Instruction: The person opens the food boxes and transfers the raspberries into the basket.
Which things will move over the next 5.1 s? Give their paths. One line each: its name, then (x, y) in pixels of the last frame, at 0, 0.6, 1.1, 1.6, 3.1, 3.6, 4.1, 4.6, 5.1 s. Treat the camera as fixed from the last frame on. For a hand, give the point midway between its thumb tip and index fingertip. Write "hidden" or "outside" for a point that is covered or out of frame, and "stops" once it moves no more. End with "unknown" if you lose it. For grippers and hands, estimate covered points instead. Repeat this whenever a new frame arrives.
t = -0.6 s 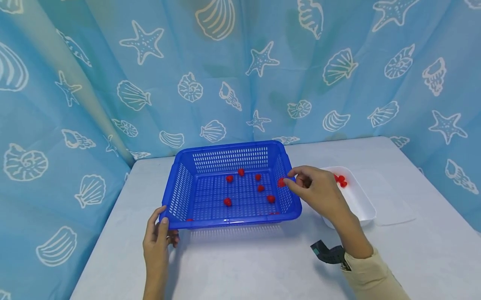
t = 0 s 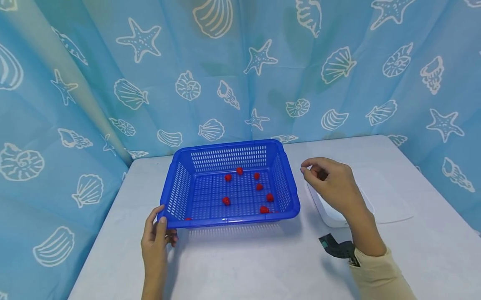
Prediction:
red raspberry: hidden (325, 178) (325, 178) (325, 178) (333, 185) (328, 179) (322, 176) (313, 174) (301, 176)
right hand: (305, 169) (323, 164) (328, 166) (328, 173) (331, 190) (327, 180) (321, 177) (311, 176) (300, 178)

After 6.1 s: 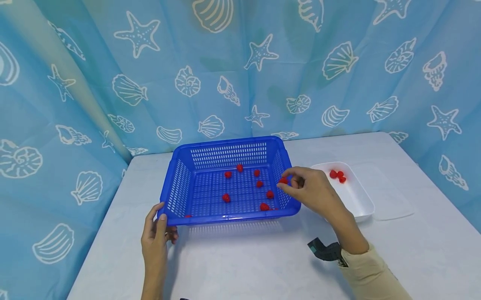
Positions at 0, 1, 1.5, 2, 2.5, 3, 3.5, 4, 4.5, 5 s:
red raspberry: (333, 174) (333, 174) (333, 174) (333, 174) (333, 177) (328, 175) (321, 172) (311, 171) (303, 173) (293, 178)
right hand: (284, 181) (327, 163) (330, 167) (334, 172) (331, 180) (327, 176) (321, 172) (311, 172) (302, 174) (292, 178)

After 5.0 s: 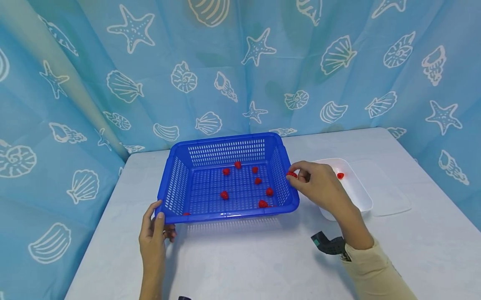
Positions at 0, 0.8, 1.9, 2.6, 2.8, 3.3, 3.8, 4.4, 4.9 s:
red raspberry: (292, 175) (256, 197) stops
right hand: (291, 175) (286, 177) (311, 164) (325, 165) (327, 168) (330, 171) (330, 174) stops

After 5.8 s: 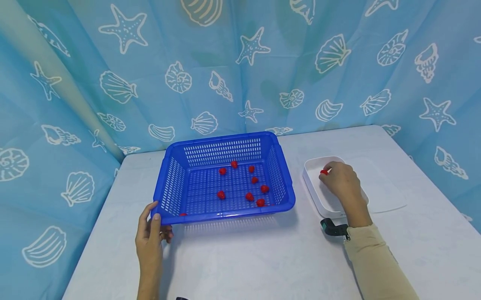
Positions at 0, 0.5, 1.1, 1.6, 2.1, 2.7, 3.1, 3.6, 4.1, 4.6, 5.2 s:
red raspberry: (324, 172) (317, 167) (309, 165) (304, 165) (299, 166) (294, 168) (290, 169) (287, 171) (281, 173) (279, 176) (274, 179)
right hand: (324, 173) (319, 167) (310, 164) (305, 166) (300, 168) (295, 169) (291, 170) (288, 172) (283, 174) (280, 177) (276, 181)

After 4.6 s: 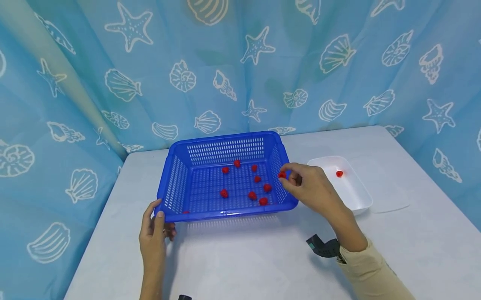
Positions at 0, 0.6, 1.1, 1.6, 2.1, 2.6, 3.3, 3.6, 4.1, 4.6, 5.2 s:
red raspberry: (283, 175) (278, 178) (274, 193) stops
right hand: (283, 177) (279, 180) (280, 180) (291, 173) (298, 170) (307, 166) (315, 165) (317, 165) (322, 164) (325, 164) (327, 165)

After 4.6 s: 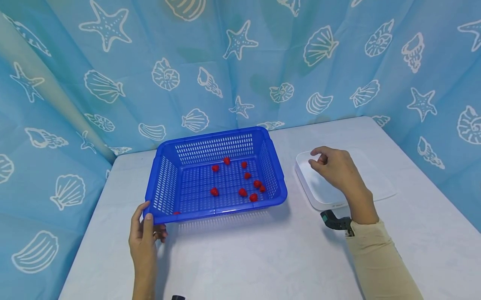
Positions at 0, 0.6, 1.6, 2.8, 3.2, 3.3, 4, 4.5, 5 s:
right hand: (312, 158) (315, 158) (318, 159) (321, 161) (321, 161) (322, 161) (323, 163) (325, 163) (327, 167)

